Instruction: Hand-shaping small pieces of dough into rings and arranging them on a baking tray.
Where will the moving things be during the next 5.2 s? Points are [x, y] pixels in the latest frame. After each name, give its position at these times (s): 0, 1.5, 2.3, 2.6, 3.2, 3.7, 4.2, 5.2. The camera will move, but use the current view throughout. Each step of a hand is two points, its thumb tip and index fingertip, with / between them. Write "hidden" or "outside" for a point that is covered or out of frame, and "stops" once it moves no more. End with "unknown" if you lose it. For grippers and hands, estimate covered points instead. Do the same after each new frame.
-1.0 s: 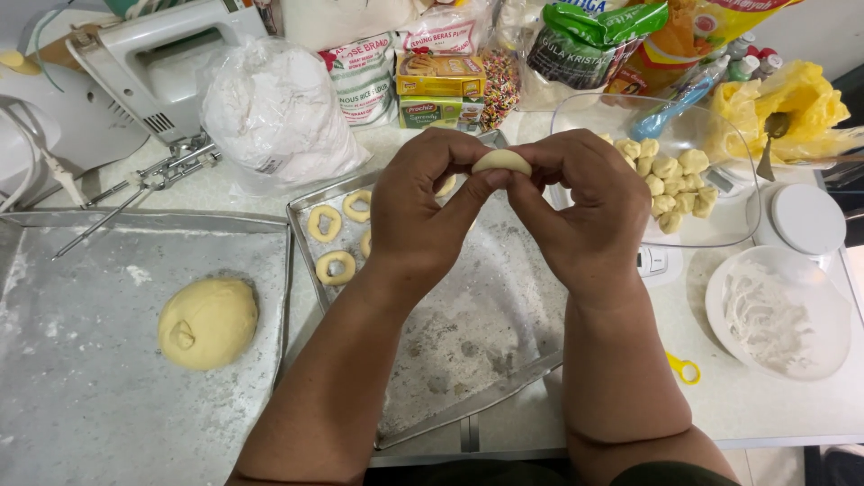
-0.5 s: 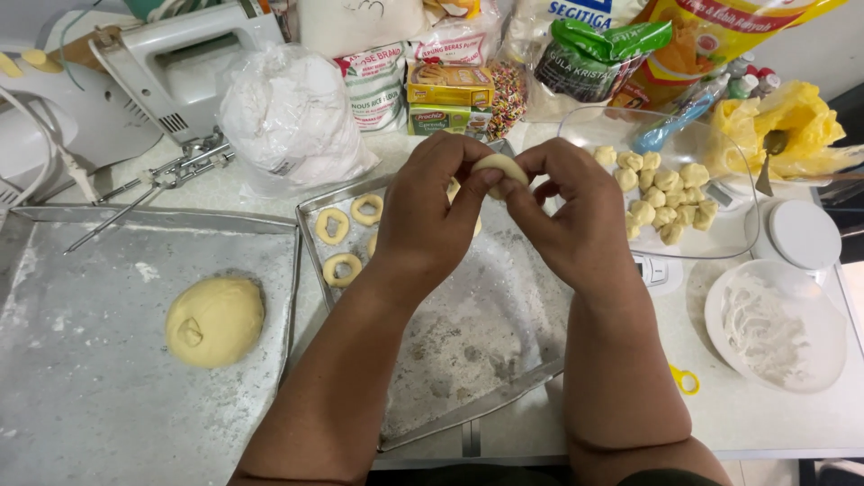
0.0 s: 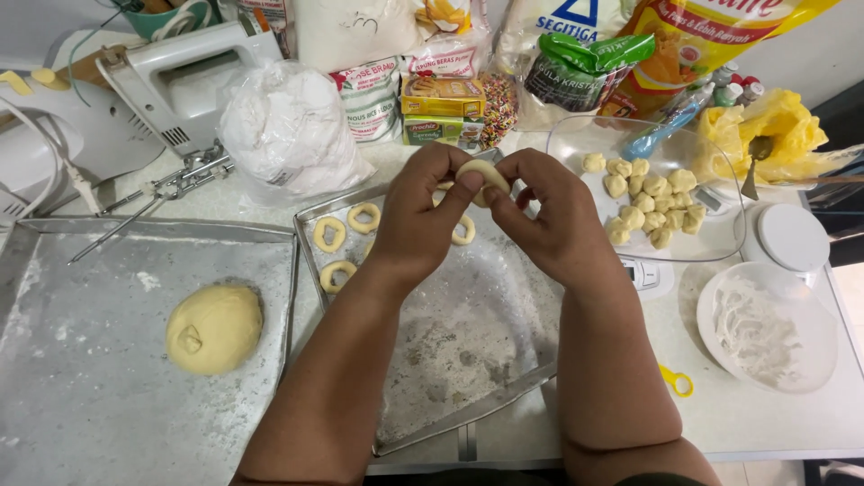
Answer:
small pale dough ring: [481, 178] [491, 189] [489, 190] [480, 191] [479, 180] [469, 222] [471, 225] [458, 225]
left hand: [477, 170]/[480, 179] [492, 169]/[490, 189] [500, 187]/[485, 195] [465, 160]/[470, 179] [463, 162]/[467, 185] [459, 199]/[464, 210] [458, 203]/[464, 220] [454, 213]/[453, 200]
right hand: [492, 191]/[492, 187] [496, 199]/[519, 110] [498, 198]/[516, 108] [486, 213]/[485, 134] [479, 179]/[476, 172] [464, 211]/[464, 204] [466, 217]/[463, 208] [458, 223]/[462, 209]

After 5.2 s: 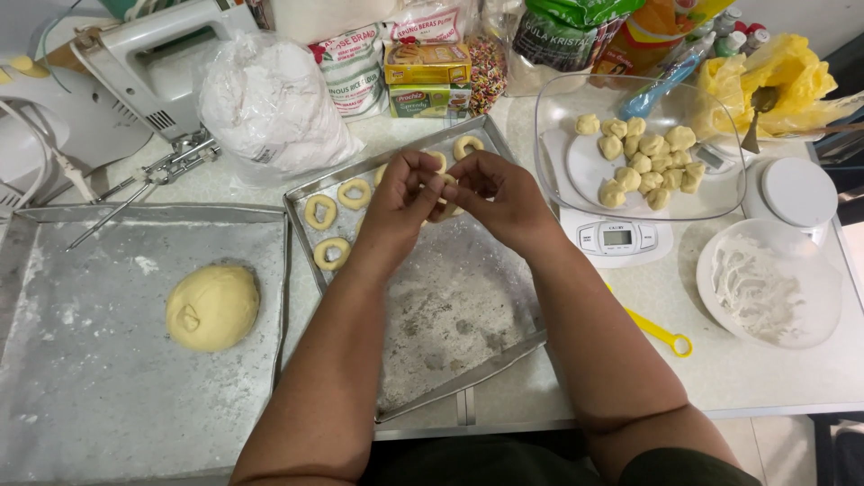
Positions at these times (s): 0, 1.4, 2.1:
small pale dough ring: [444, 193] [445, 189] [459, 183]
right hand: [444, 191]/[448, 177] [456, 186]/[448, 163] [462, 168]/[461, 172]

